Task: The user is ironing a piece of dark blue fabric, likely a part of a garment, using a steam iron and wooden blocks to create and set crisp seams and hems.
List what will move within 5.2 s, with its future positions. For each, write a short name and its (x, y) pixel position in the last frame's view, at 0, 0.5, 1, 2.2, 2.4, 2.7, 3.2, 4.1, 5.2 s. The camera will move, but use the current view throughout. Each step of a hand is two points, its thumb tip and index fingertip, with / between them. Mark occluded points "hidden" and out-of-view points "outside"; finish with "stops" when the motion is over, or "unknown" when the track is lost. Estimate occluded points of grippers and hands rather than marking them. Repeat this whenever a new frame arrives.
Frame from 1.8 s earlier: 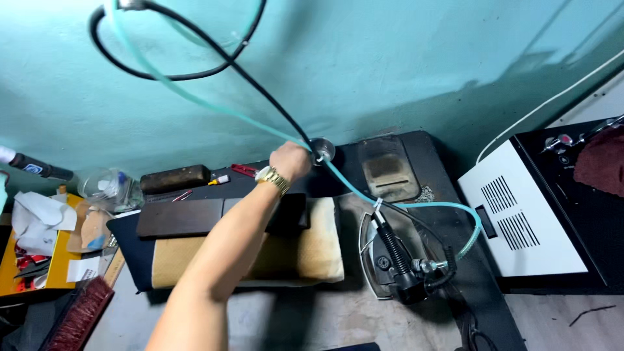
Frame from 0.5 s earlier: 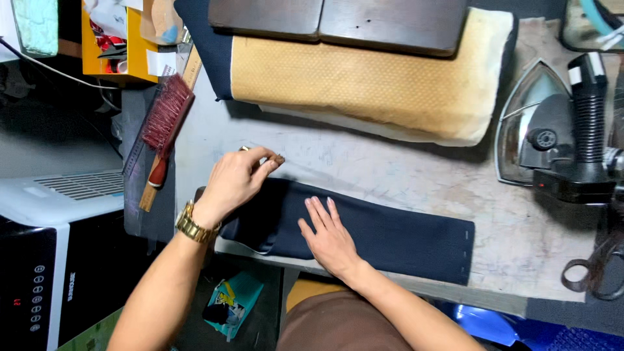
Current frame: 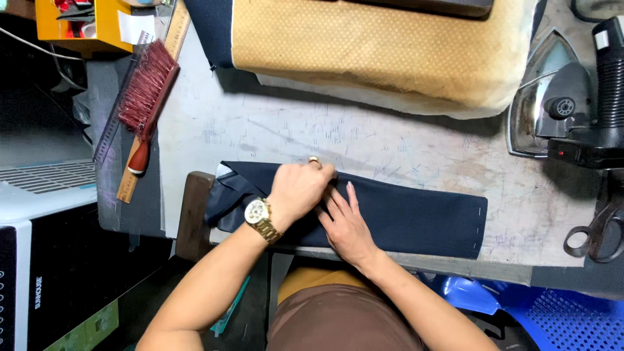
small brownish dampening wad: (333, 174) (323, 171) (313, 169) (374, 185) (359, 178) (416, 190) hidden hidden (338, 179)
left hand: (325, 174)/(322, 175) (311, 171)/(314, 174) (307, 176)/(308, 179) (365, 190)/(364, 186) (360, 184)/(357, 183) (410, 195)/(404, 197) (474, 207)/(470, 206) (472, 210)/(475, 206) (323, 181)/(328, 176)
right hand: (322, 215)/(316, 204) (342, 226)/(338, 215) (366, 228)/(371, 215) (397, 236)/(406, 219) (417, 238)/(427, 222) (423, 246)/(429, 229) (431, 255)/(428, 235) (434, 252)/(435, 237) (427, 247)/(433, 235)

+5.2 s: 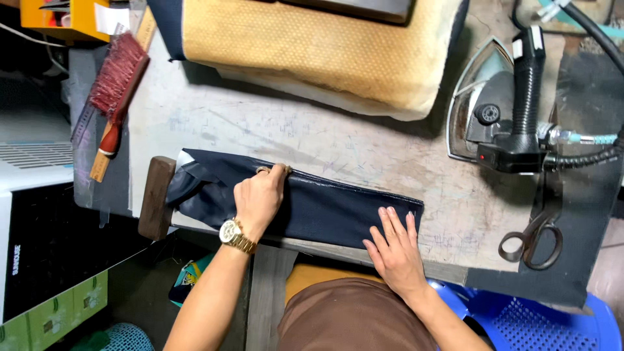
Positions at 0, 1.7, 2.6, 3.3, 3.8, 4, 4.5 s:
left hand: (273, 171)/(279, 167) (337, 328)/(335, 321) (400, 223)/(392, 200) (401, 224)/(394, 201) (400, 223)/(395, 200) (391, 219)/(384, 198) (384, 221)/(377, 199)
right hand: (365, 240)/(372, 229) (553, 95)/(618, 50) (408, 235)/(401, 222) (406, 230)/(404, 218) (406, 230)/(402, 218) (404, 229)/(398, 217) (404, 232)/(396, 220)

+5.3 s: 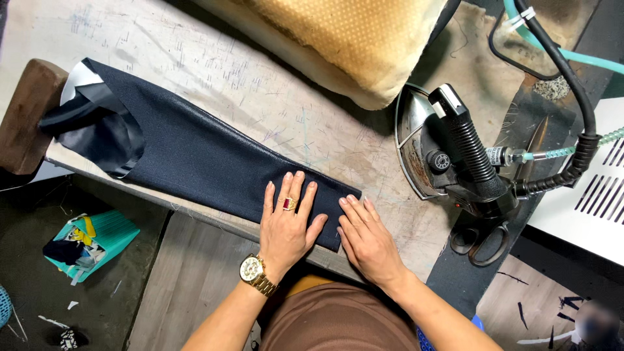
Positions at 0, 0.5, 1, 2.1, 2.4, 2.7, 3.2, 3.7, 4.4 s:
steam iron with black handle: (455, 152) (455, 152) (427, 180) (387, 182) stops
left hand: (327, 215)/(316, 183) (335, 219)/(314, 183) (333, 219)/(312, 183) (268, 185)/(270, 165) (268, 177)/(272, 156) (267, 180)/(272, 159) (266, 178)/(270, 158) (266, 177)/(271, 156) (267, 176)/(276, 157)
right hand: (336, 228)/(338, 217) (340, 239)/(339, 224) (425, 177)/(427, 150) (270, 199)/(272, 185) (271, 190)/(274, 178) stops

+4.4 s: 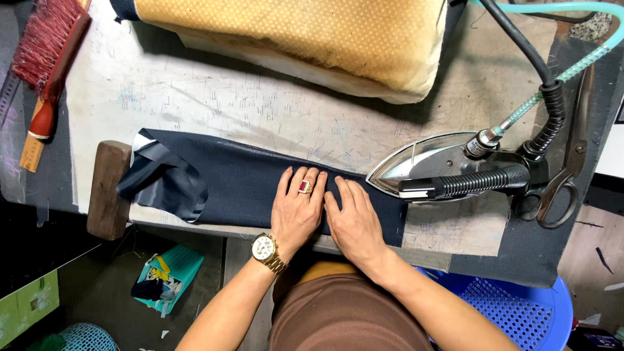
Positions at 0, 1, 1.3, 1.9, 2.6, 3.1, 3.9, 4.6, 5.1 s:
steam iron with black handle: (442, 172) (442, 172) (442, 172) (442, 172) (385, 179) stops
left hand: (321, 192)/(325, 173) (317, 193)/(323, 174) (319, 191)/(321, 173) (328, 196)/(320, 174) (309, 196)/(299, 176) (278, 184)/(278, 165) (272, 182)/(278, 162) (273, 178)/(277, 158) (278, 183)/(282, 163)
right hand: (327, 203)/(329, 193) (334, 204)/(329, 196) (331, 203)/(329, 195) (411, 206)/(415, 195) (357, 196)/(368, 173) (278, 192)/(284, 180) (287, 190)/(285, 179) stops

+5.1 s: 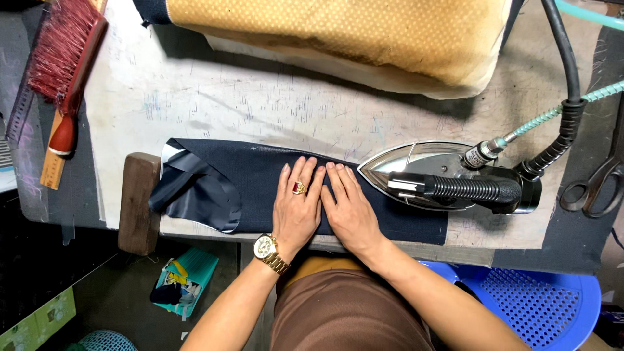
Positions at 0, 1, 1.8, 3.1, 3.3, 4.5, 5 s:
steam iron with black handle: (433, 179) (403, 180) (381, 179) stops
left hand: (319, 188)/(323, 168) (323, 195)/(320, 172) (279, 174)/(278, 156) (269, 176)/(270, 157) (274, 178)/(270, 155) (270, 175)/(275, 155) (270, 173)/(273, 151)
right hand: (327, 193)/(323, 185) (383, 199)/(396, 177) (292, 194)/(286, 171) (286, 187)/(281, 178) (286, 189)/(282, 181) (281, 189)/(273, 176) (280, 186)/(275, 176)

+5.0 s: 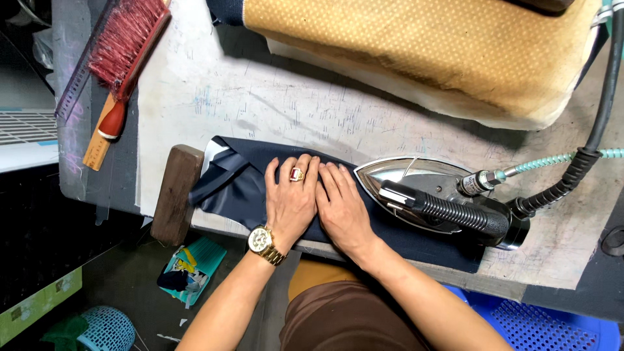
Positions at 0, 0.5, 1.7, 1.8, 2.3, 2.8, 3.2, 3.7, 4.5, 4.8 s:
steam iron with black handle: (422, 198) (422, 198) (422, 198) (422, 200) (381, 186) (374, 183) (372, 189) (370, 184) (377, 188) (413, 193)
small brown wooden block: (177, 195) (177, 195) (177, 195) (177, 195) (177, 195) (177, 195) (177, 195) (176, 195) (260, 172) (317, 167)
left hand: (312, 179)/(317, 157) (312, 180)/(320, 162) (308, 185)/(314, 160) (308, 185)/(313, 159) (307, 182)/(298, 154) (286, 180)/(273, 153) (191, 194)/(165, 180) (193, 198)/(159, 187) (277, 191)/(255, 171) (322, 187)/(311, 168)
right hand: (320, 192)/(315, 182) (320, 191)/(315, 178) (452, 246)/(445, 220) (408, 228)/(430, 183) (351, 205)/(369, 174) (344, 198)/(363, 171) (341, 213)/(360, 185) (338, 206)/(359, 181) (352, 211)/(370, 183) (391, 217)/(410, 191)

